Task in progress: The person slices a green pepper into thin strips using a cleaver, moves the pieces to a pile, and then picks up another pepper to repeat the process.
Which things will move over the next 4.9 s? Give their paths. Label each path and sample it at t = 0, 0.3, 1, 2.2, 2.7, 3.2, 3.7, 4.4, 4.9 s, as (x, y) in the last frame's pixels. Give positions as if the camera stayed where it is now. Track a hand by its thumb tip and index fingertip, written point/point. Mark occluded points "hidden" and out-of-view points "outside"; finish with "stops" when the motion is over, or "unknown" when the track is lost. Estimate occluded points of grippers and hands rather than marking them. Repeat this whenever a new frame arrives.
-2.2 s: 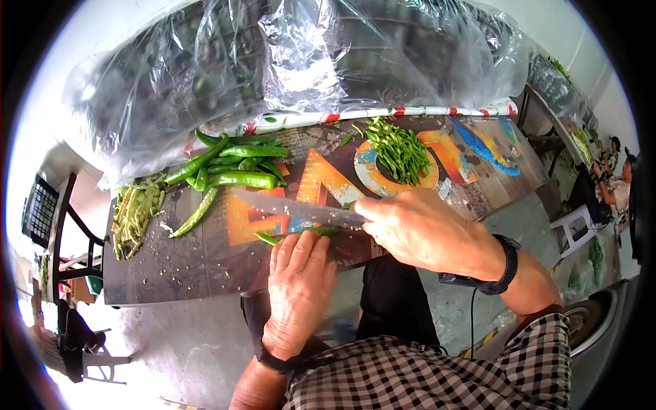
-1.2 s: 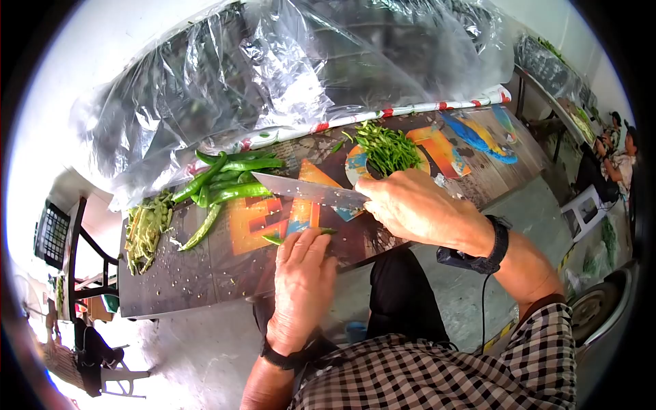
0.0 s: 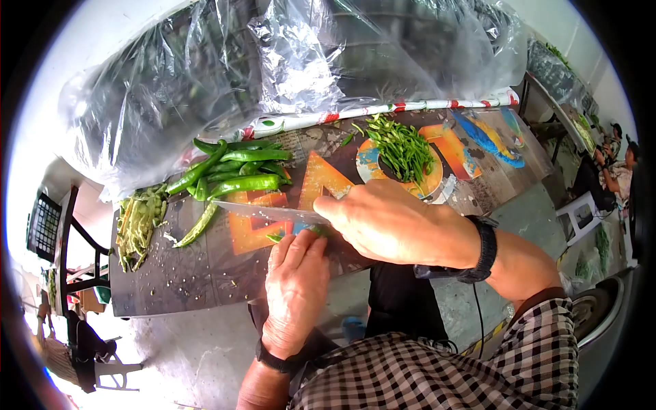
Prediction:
steel cleaver with red handle: (279, 213) (315, 198) (293, 218) (282, 215) (301, 214) (283, 220) (302, 210) (266, 219) (309, 203)
green pepper piece: (299, 233) (305, 234) (299, 233) (300, 233) (301, 235) (298, 235) (300, 237) (293, 238) (303, 247)
left hand: (320, 260)/(321, 240) (319, 260)/(321, 241) (318, 259)/(320, 240) (319, 258)/(320, 239) (318, 260)/(318, 239) (316, 258)/(318, 240) (314, 261)/(317, 243) (314, 260)/(319, 242) (289, 263)/(293, 252)
right hand: (347, 227)/(342, 218) (378, 216)/(377, 206) (358, 234)/(357, 223) (348, 234)/(347, 224) (371, 232)/(370, 223) (350, 239)/(350, 228) (371, 227)/(368, 219) (328, 233)/(322, 221) (380, 224)/(380, 215)

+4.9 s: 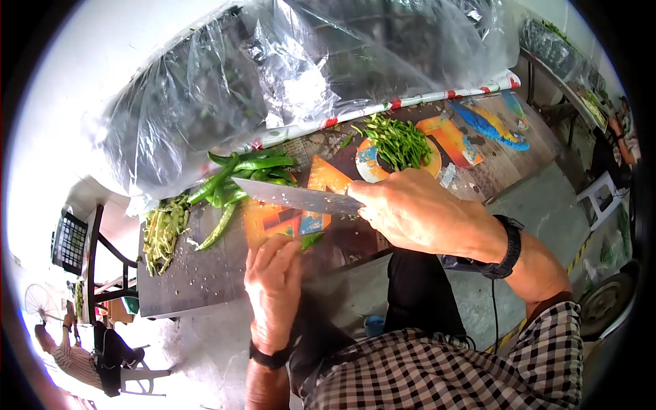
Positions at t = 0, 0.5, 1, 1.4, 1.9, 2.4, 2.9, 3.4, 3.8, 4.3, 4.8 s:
steel cleaver with red handle: (302, 199) (298, 220) (293, 229) (285, 231) (306, 210) (289, 230) (276, 228) (292, 222) (286, 224) (301, 207) (290, 225)
left hand: (294, 256)/(296, 245) (305, 256)/(305, 243) (313, 256)/(314, 242) stops
right hand: (369, 214)/(369, 205) (364, 227)/(364, 218) (360, 233)/(357, 225) (354, 234)/(351, 226) (366, 212)/(364, 207) (354, 231)/(355, 225) (335, 226)/(334, 224) (355, 218)/(360, 215) (347, 225)/(349, 221) (359, 214)/(361, 211) (350, 226)/(353, 224)

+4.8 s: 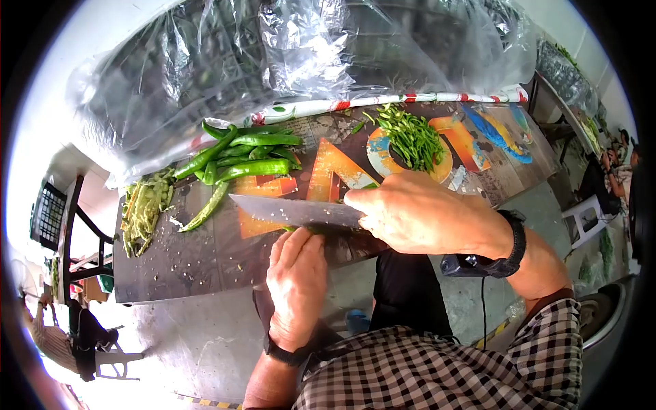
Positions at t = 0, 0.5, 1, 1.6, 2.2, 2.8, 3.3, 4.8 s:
steel cleaver with red handle: (300, 212) (291, 190) (292, 215) (293, 185) (288, 211) (268, 201) (284, 196) (344, 157)
green pepper piece: (309, 231) (314, 231) (310, 231) (312, 236) (309, 237) (303, 233) (315, 247) (361, 207)
left hand: (315, 250)/(319, 235) (316, 249)/(319, 237) (314, 251)/(318, 237) (314, 252)/(317, 242) (298, 252)/(299, 237) (298, 250)/(300, 238) (296, 249)/(298, 240) (281, 250)/(277, 246)
right hand: (370, 220)/(371, 217) (357, 208)/(356, 202) (364, 230)/(363, 222) (357, 207)/(360, 198) (351, 226)/(353, 217) (322, 223)/(328, 214) (349, 216)/(347, 213) (409, 189)/(417, 184)

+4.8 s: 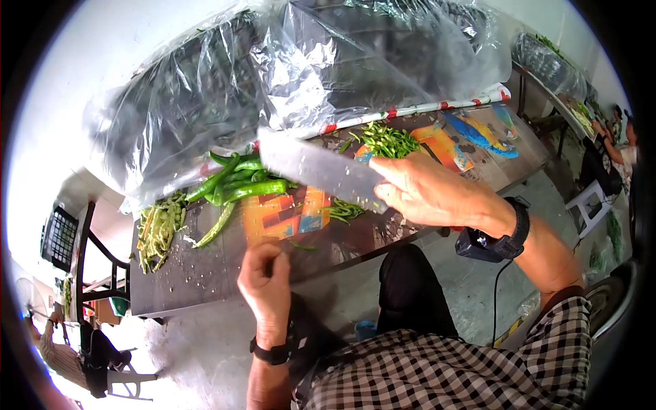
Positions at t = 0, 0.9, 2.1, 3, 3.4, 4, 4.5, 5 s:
steel cleaver with red handle: (324, 171) (373, 163) (361, 177) (344, 228) (348, 231) (342, 241) (341, 242) (341, 246)
pale green pepper half with seeds: (217, 225) (217, 225) (228, 223) (271, 216) (273, 218) stops
left hand: (281, 257)/(278, 252) (278, 259)/(273, 257) (240, 254)/(241, 250) (293, 241)/(286, 236) (295, 242)/(287, 237) (295, 246)/(285, 228) (293, 246)/(270, 216) (283, 250)/(276, 217)
right hand: (381, 192)/(388, 187) (420, 177)/(425, 177) (414, 191)/(415, 184) (398, 260)/(389, 256) (400, 264)/(390, 256) (389, 272)/(379, 268) (385, 275)/(378, 272) (386, 279)/(378, 275)

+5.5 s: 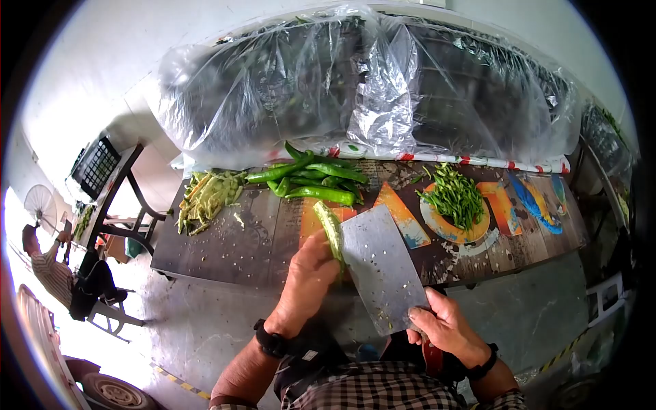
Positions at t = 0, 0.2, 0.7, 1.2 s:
steel cleaver with red handle: (382, 270) (381, 267) (375, 267) (369, 255)
pale green pepper half with seeds: (332, 234) (333, 236) (331, 251) (331, 254)
left hand: (337, 267)/(343, 229) (337, 259)/(344, 238) (323, 248)/(331, 247) (322, 246)/(332, 239)
right hand: (411, 312)/(403, 306) (409, 311)/(401, 303) (402, 313)/(397, 307) (399, 298)/(391, 291)

